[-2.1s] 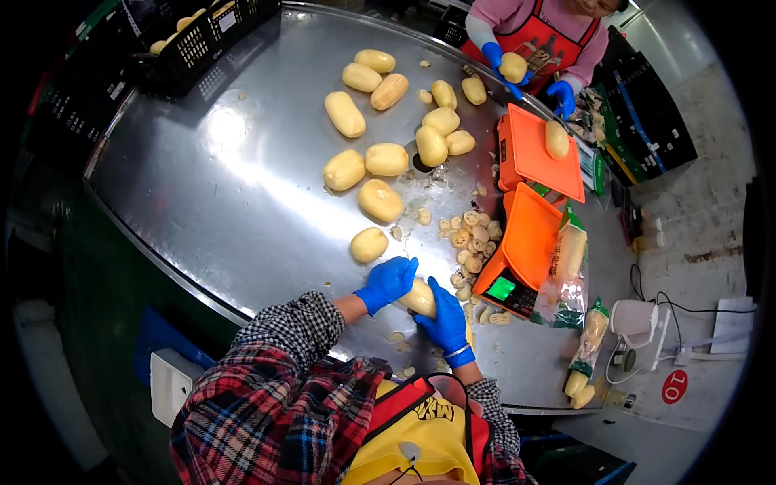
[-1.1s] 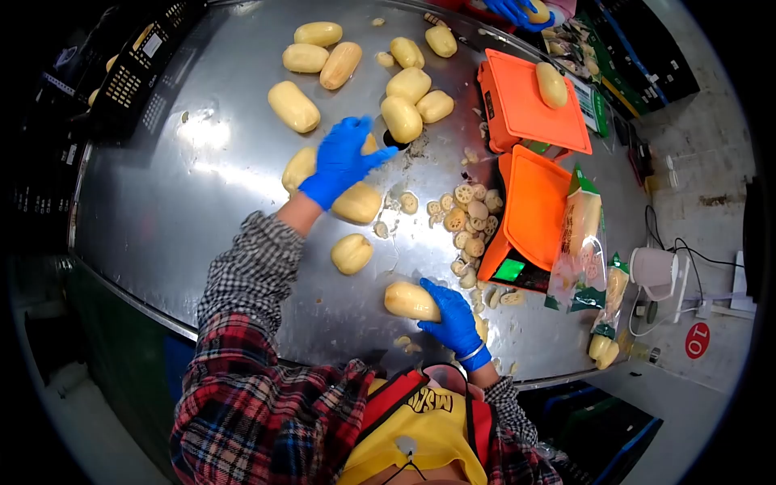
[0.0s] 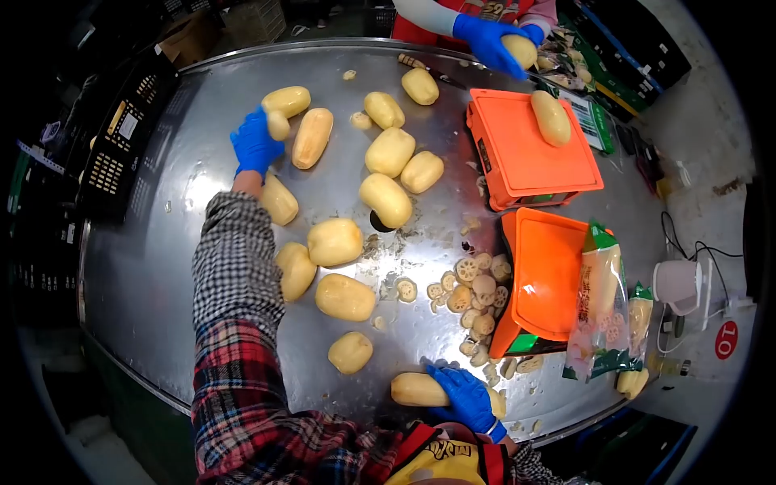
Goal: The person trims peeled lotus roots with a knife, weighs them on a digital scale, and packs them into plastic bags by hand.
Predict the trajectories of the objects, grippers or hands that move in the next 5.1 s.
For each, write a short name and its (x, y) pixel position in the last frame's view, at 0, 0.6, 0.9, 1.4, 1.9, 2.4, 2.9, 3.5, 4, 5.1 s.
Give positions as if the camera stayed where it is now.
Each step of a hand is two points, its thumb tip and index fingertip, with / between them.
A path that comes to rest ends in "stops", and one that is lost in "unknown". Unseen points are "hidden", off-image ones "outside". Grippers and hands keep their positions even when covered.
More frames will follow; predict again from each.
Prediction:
short oval lotus root: (275, 124) (490, 382) (554, 421) (601, 379) (585, 319) (568, 278) hidden hidden hidden hidden
green-trimmed plastic bag with lotus root: (600, 303) (600, 303) (600, 303) (598, 301) (567, 286) (565, 279) (632, 356) outside hidden hidden
medium cylindrical lotus root: (278, 200) (278, 200) (278, 200) (278, 200) (278, 200) (278, 200) (278, 200) (278, 200) (278, 200) (414, 347)
left hand: (275, 139)/(264, 106) (481, 376)/(493, 354) (527, 477)/(522, 457) (604, 368)/(587, 375) (562, 363)/(555, 373) (562, 361)/(550, 372) (646, 412)/(640, 409) (592, 474)/(581, 479) (463, 373)/(457, 361) (434, 406)/(473, 363)
right hand: (434, 404)/(433, 369) (468, 434)/(516, 397) (561, 439)/(565, 407) (604, 389)/(610, 361) (587, 336)/(602, 317) (565, 332)/(571, 314) (585, 461)/(616, 448) outside (606, 417)/(624, 406) (528, 422)/(535, 402)

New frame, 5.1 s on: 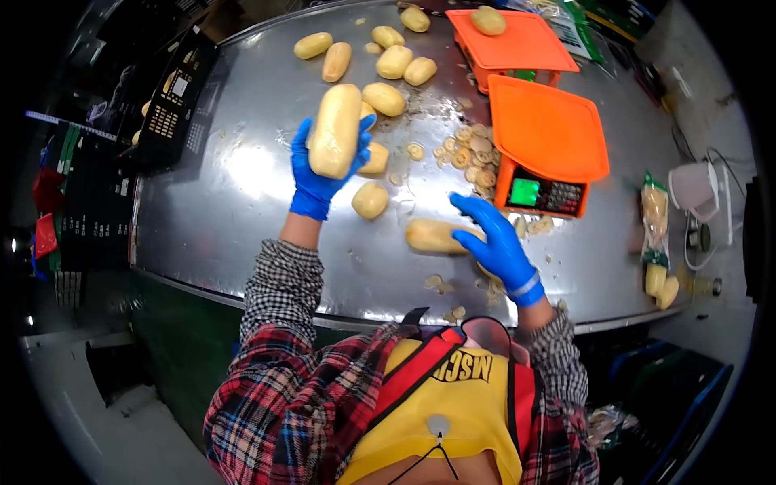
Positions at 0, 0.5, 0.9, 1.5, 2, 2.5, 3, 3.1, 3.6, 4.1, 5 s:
medium cylindrical lotus root: (335, 131) (512, 180) (570, 220) (612, 315) (571, 212) (573, 191) (580, 181) (585, 179) (590, 182) stops
elongated pinkish lotus root: (336, 62) (336, 62) (336, 62) (336, 62) (336, 62) (336, 62) (336, 62) (336, 62) (336, 62) (336, 62) (336, 43)
left hand: (308, 124)/(357, 113) (430, 147)/(464, 169) (526, 202)/(532, 236) (576, 278)/(585, 264) (479, 221)/(485, 200) (425, 215)/(426, 195) (421, 213)/(420, 193) (415, 209)/(411, 187) (314, 141)/(307, 128) (321, 112)/(320, 99) (338, 40)/(335, 48)
right hand: (458, 235)/(458, 198) (476, 198)/(493, 168) (540, 228)/(560, 213) (593, 322)/(604, 304) (557, 221)/(569, 211) (562, 194)/(580, 197) (583, 180)/(582, 181) (590, 179)/(583, 177) (604, 186)/(592, 187) (608, 185)/(599, 188) (609, 188)/(600, 193)

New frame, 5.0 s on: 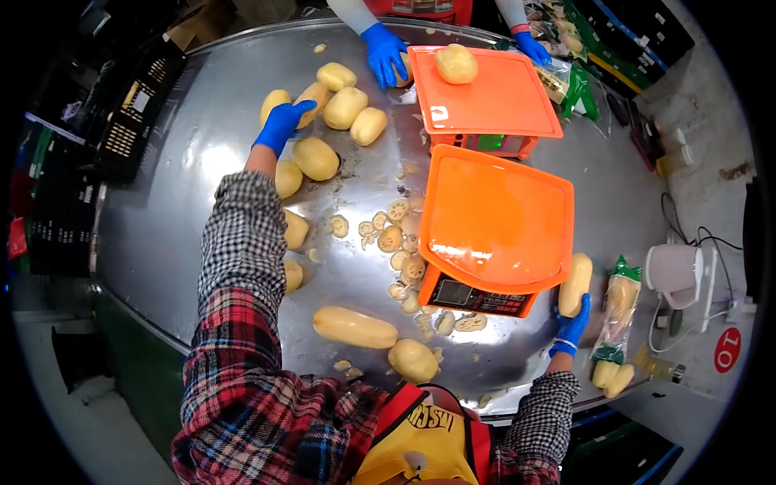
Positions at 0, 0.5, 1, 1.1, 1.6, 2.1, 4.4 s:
elongated pinkish lotus root: (310, 104) (366, 255) (458, 360) (475, 356) (539, 386) (571, 301) (588, 312)
left hand: (314, 102)/(309, 106) (297, 249)/(343, 235) (402, 352)/(451, 326) (423, 347)/(467, 332) (504, 411)/(523, 390) (550, 359)/(565, 345) (620, 227)/(641, 213)
right hand: (587, 295)/(577, 291) (583, 294)/(574, 287) (574, 320)/(591, 311) (552, 345)/(569, 326) (542, 384)/(541, 349) (560, 313)/(571, 284) (588, 311)/(605, 291)

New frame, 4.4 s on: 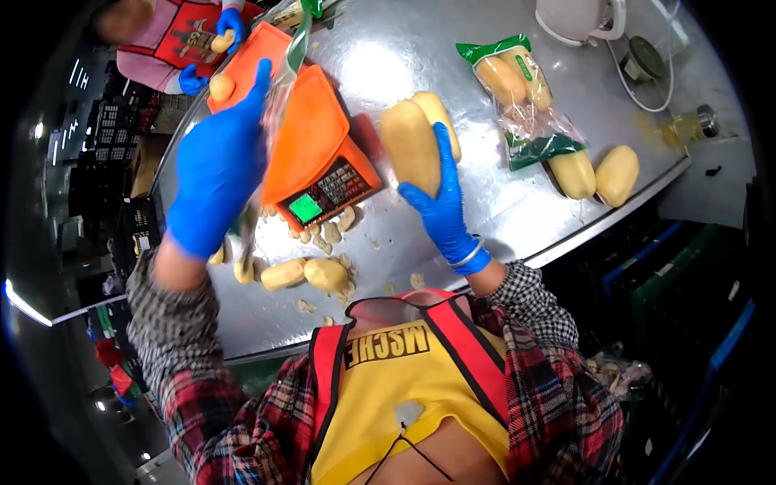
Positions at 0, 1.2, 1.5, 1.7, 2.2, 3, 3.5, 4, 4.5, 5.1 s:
elongated pinkish lotus root: (411, 149) (219, 321) (259, 309) (236, 318) (242, 301) (206, 221) (220, 197) stops
green-trimmed clear plastic bag: (281, 103) (222, 217) (207, 252) (211, 240) (186, 266) (215, 234) (245, 207) (238, 216) stops
plump round lotus root: (326, 275) (326, 275) (326, 275) (326, 275) (326, 275) (326, 275) (326, 275) (326, 275) (326, 275) (340, 296)
stubby yellow lotus root: (204, 271) (204, 271) (204, 271) (204, 271) (204, 271) (204, 271) (204, 271) (206, 263) (229, 272) (223, 280)
left hand: (282, 73)/(297, 28) (298, 202)/(296, 197) (281, 213)/(287, 211) (296, 202)/(293, 198) (300, 229)/(283, 218) (296, 242)/(248, 216) (274, 268)/(239, 240) (217, 264)/(188, 261) (238, 272)/(210, 265) (225, 277)/(197, 269)
right hand: (421, 147)/(455, 101) (297, 274)/(295, 215) (334, 262)/(336, 206) (313, 271)/(323, 210) (305, 234)/(311, 202) (270, 179)/(270, 144) (283, 158)/(279, 132) (364, 198)/(356, 181) (335, 303)/(329, 284) (326, 313)/(327, 279)

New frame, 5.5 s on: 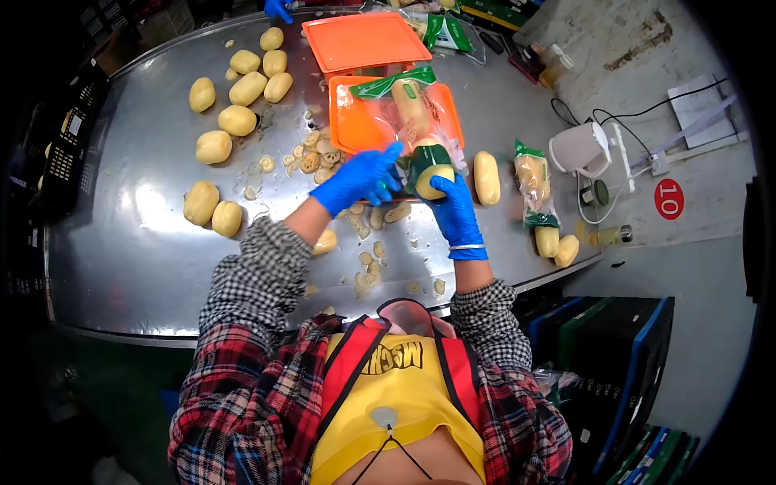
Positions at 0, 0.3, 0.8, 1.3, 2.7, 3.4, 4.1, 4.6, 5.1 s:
elongated pinkish lotus root: (411, 109) (411, 109) (390, 94) (382, 95) (384, 90) hidden hidden hidden hidden
green-trimmed clear plastic bag: (412, 125) (407, 122) (392, 124) (391, 129) (387, 127) (394, 113) (392, 129) (463, 157) (523, 337)
plump round lotus root: (433, 178) (416, 138) (392, 130) (373, 111) (365, 110) (371, 100) (383, 123) (453, 162) (503, 196)
left hand: (393, 149)/(392, 170) (403, 144)/(398, 166) (397, 154)/(398, 172) (400, 172)/(403, 192) (409, 168)/(412, 186) (437, 151)/(435, 141) (449, 171)/(442, 170) (490, 120)/(493, 144) (555, 340)/(546, 346)
right hand: (438, 180)/(435, 158) (417, 160)/(413, 146) (400, 159)/(399, 152) (403, 141)/(404, 122) (395, 121)/(390, 118) (389, 130)/(402, 118) (412, 149)/(394, 139) (489, 258)/(480, 255) (541, 345)/(544, 341)

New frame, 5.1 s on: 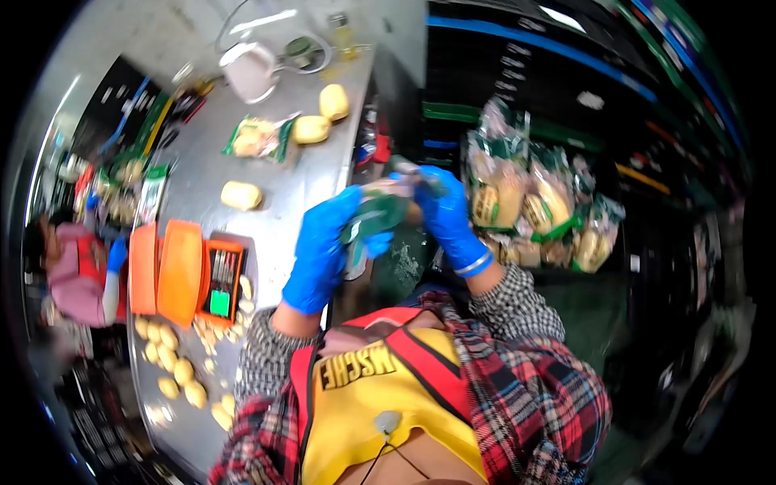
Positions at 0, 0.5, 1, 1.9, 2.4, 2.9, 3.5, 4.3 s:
long peeled lotus root: (254, 372) (254, 372) (254, 372) (258, 374) (236, 370) (234, 341) (221, 323) (201, 302)
medium cylindrical lotus root: (241, 195) (241, 195) (241, 195) (193, 180) (179, 251) (175, 269) (180, 255) (180, 255)
green-trimmed clear plastic bag: (386, 209) (291, 123) (234, 108) (258, 123) stops
plump round lotus root: (225, 198) (277, 148) (225, 144) (230, 149) stops
left hand: (344, 191)/(372, 196) (243, 303)/(267, 295) (302, 465)/(317, 453) (239, 403)/(214, 396) (199, 395)/(207, 371) (190, 361)/(205, 331) (174, 345)/(188, 322) (151, 316)/(153, 310)
right hand: (404, 185)/(406, 174) (301, 104)/(283, 117) (245, 101)/(236, 114) (193, 175)/(196, 182) (164, 264)/(170, 251) (173, 293)/(157, 274) (211, 318)/(204, 304) (192, 320)/(188, 295)

